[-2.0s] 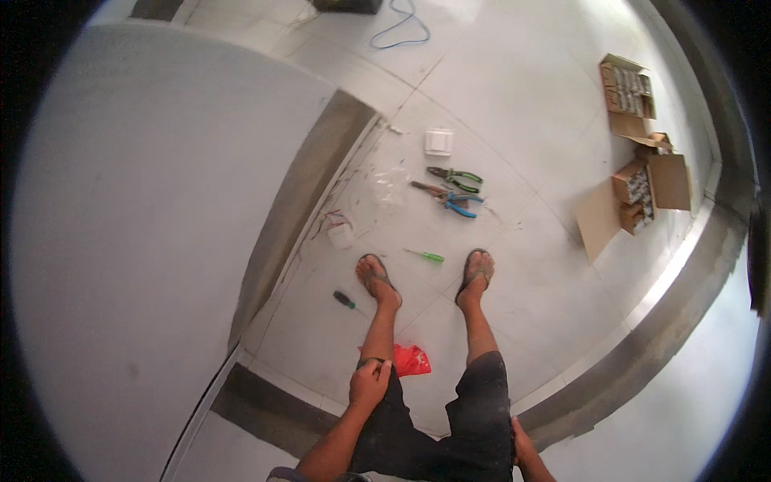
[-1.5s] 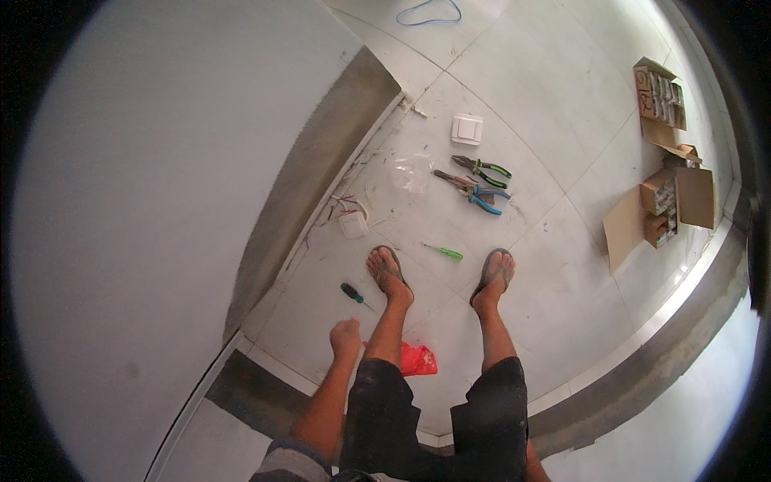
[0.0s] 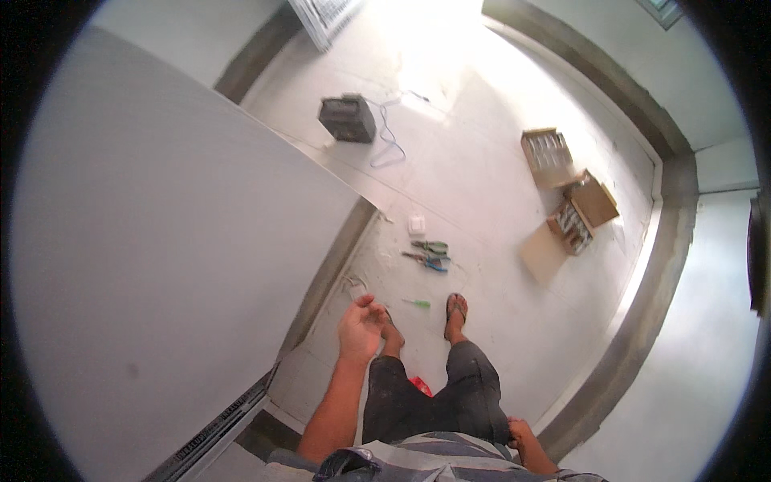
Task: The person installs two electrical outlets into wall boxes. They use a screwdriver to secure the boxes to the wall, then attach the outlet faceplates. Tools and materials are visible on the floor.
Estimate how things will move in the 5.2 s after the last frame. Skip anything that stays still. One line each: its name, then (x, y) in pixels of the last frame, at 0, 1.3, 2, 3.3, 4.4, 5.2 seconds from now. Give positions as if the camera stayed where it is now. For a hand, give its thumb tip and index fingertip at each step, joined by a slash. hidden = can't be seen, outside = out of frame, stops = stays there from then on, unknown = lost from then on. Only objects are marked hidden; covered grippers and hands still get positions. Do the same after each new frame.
left hand: (368, 312)/(372, 303) (455, 275)/(455, 255) (435, 290)/(435, 267) unknown
right hand: (500, 426)/(498, 428) (567, 278)/(559, 287) (455, 344)/(452, 333) unknown

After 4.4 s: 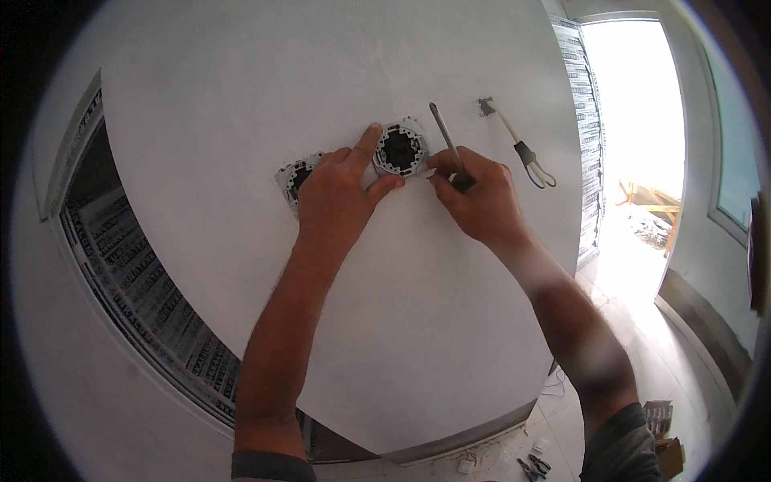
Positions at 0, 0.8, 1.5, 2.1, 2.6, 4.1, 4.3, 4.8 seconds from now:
large screwdriver with green and black handle: (455, 163) (425, 166) (426, 168) (426, 168) (427, 168) (422, 170) (415, 169) (502, 337)
right hand: (436, 180)/(436, 170) (421, 176)/(423, 170) (420, 180)/(426, 172) (418, 178)/(419, 169) (420, 175)/(422, 171) (419, 178)/(419, 168) (415, 183)/(421, 168) (484, 304)/(482, 324)

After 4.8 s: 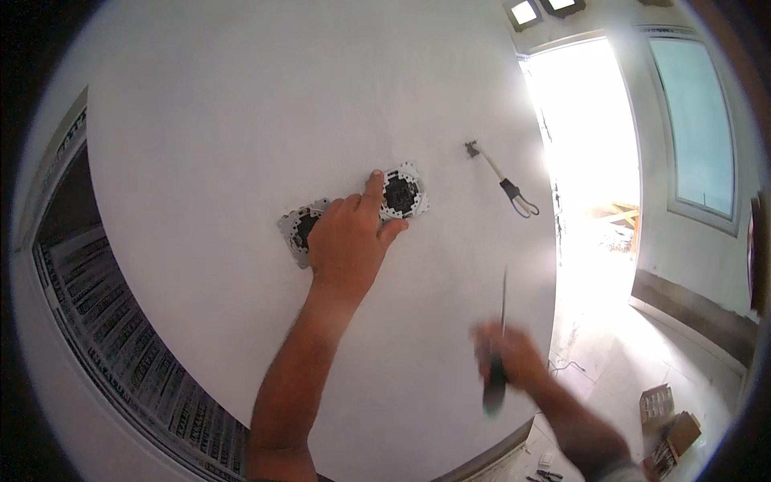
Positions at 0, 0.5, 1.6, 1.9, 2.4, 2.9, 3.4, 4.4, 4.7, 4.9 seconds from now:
large screwdriver with green and black handle: (499, 355) (510, 470) (482, 244) (478, 240) (457, 226) (465, 218) (465, 212) (467, 227) (460, 219) (456, 226)
right hand: (477, 329)/(478, 348) outside/(513, 465) (507, 273)/(502, 247) (504, 275)/(495, 244) (478, 240)/(478, 216) (501, 247)/(499, 221) (496, 239)/(506, 212) (492, 236)/(499, 219) (494, 246)/(492, 225) (483, 239)/(481, 216)

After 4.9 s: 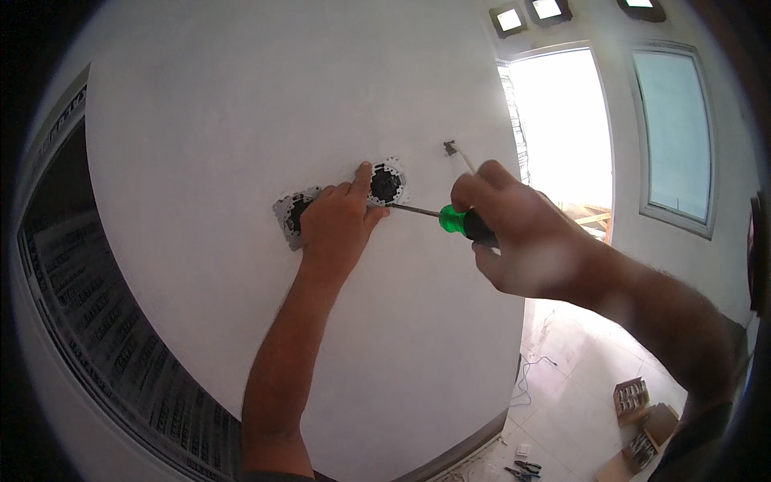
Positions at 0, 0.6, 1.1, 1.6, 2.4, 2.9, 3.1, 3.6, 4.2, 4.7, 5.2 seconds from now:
large screwdriver with green and black handle: (451, 218) (450, 220) (449, 219) (457, 221) (454, 222) (452, 218) (456, 218) (450, 221) (449, 214) (533, 353) (461, 416)
left hand: (386, 215)/(363, 164) (390, 215)/(364, 164) (389, 215)/(366, 164) (389, 215)/(365, 163) (385, 215)/(362, 165) (382, 214)/(362, 167) (383, 214)/(363, 166) (386, 218)/(362, 167) (383, 216)/(362, 168) (400, 260)/(386, 233) (445, 404)/(452, 396)
right hand: (474, 230)/(472, 210) (471, 246)/(467, 219) (480, 236)/(471, 212) (480, 231)/(483, 219) (474, 236)/(470, 211) (476, 237)/(475, 216) (477, 234)/(477, 219) (466, 233)/(465, 219) (456, 220)/(469, 215) (507, 368)/(507, 355) (451, 422)/(457, 418)

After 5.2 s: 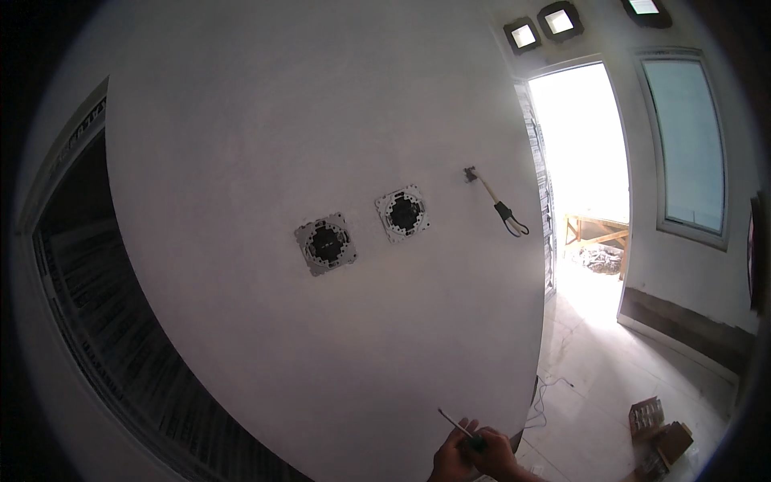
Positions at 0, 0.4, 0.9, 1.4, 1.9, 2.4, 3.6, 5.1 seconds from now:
large screwdriver with green and black handle: (473, 439) (492, 424) (499, 421) (516, 411) (519, 270) (432, 179) (413, 179) (508, 207)
left hand: (459, 426)/(466, 418) (461, 422)/(468, 411) (477, 429)/(476, 424) (490, 429)/(484, 417) (397, 254)/(376, 230) (392, 245)/(380, 221) (399, 245)/(384, 221) (401, 238)/(386, 203)
right hand: (463, 444)/(470, 440) (475, 428)/(479, 431) (487, 434)/(486, 425) (497, 431)/(497, 426) (489, 288)/(490, 285) (421, 199)/(424, 192) (411, 194)/(414, 187) (526, 231)/(517, 198)

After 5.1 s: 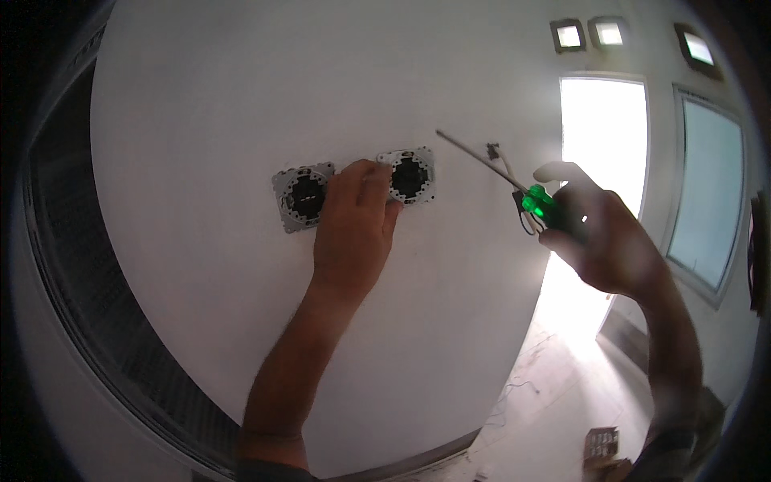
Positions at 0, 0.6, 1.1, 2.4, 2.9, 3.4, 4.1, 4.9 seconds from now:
large screwdriver with green and black handle: (534, 198) (516, 187) (509, 183) (524, 168) (468, 158) (529, 153) (507, 144) (484, 160)
left hand: (399, 206)/(388, 161) (391, 208)/(397, 154) (393, 208)/(400, 155) (386, 206)/(387, 148) (385, 207)/(384, 147) (386, 207)/(383, 149) (385, 208)/(384, 154) (386, 212)/(376, 178)
right hand: (549, 232)/(546, 190) (538, 217)/(536, 190) (531, 218)/(527, 185) (500, 190)/(499, 168) (502, 194)/(509, 170) (496, 187)/(506, 163) (495, 187)/(495, 158) (506, 193)/(514, 157)

